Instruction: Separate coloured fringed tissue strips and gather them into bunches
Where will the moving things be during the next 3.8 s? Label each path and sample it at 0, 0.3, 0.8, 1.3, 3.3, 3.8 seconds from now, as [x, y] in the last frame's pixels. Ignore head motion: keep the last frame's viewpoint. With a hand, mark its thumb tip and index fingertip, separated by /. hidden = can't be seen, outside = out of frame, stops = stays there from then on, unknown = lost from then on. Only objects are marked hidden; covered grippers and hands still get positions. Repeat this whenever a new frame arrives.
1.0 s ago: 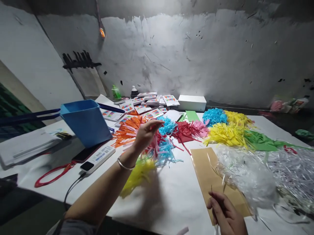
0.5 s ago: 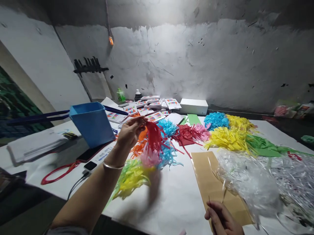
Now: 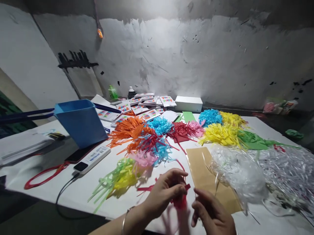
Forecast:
red tissue tassel: [180, 198] [183, 213] [182, 209] [182, 210] [180, 210] [180, 213]
blue tissue tassel: [161, 150] [161, 150] [161, 150] [161, 150] [176, 186] [168, 196]
needle with white ribbon: [195, 195] [192, 191] [189, 195] [189, 198] [188, 181] [186, 184]
left hand: [187, 188]/[188, 178] [190, 192]/[188, 190] [185, 187]/[182, 189] [186, 194]/[180, 193] [187, 188]/[187, 184] [175, 175]/[174, 177]
right hand: [196, 202]/[194, 192] [194, 194]/[191, 195] [191, 201]/[186, 204] [190, 201]/[186, 210] [189, 187]/[186, 187] [187, 189]/[183, 196]

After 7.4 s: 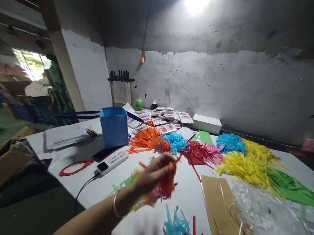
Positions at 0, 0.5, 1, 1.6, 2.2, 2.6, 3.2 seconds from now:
orange tissue tassel: [166, 178] outside outside outside outside [289, 206] [280, 217]
needle with white ribbon: hidden hidden hidden outside [137, 162] [157, 181] [196, 219]
left hand: [172, 164]/[172, 163] [199, 224]/[196, 223] outside [203, 224]/outside [135, 150]/[132, 153] unknown

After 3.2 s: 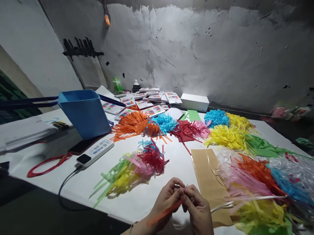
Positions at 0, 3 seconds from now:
light green tissue tassel: [110, 180] [146, 203]
yellow tissue tassel: [125, 178] [144, 176]
left hand: [183, 188]/[182, 189] [152, 185]/[155, 174]
right hand: [182, 195]/[179, 194] [158, 222]/[155, 227]

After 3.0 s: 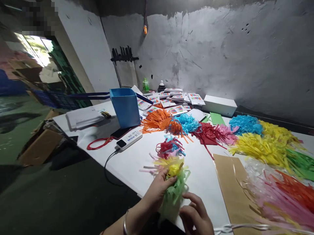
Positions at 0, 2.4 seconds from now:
light green tissue tassel: [176, 191] [187, 204]
yellow tissue tassel: [171, 167] [162, 171]
left hand: [179, 177]/[180, 168] [205, 215]/[205, 216]
right hand: [184, 212]/[179, 215] [212, 218]/[209, 228]

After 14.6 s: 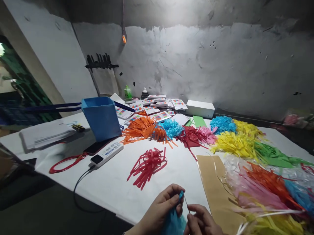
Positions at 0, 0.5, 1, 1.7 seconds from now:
blue tissue tassel: [174, 220] [152, 177] [162, 221] [161, 213]
red tissue tassel: [149, 164] [157, 158] [182, 192] [191, 224]
left hand: [181, 196]/[183, 193] [157, 153]/[157, 151] [176, 194]/[179, 195] [191, 218]/[195, 217]

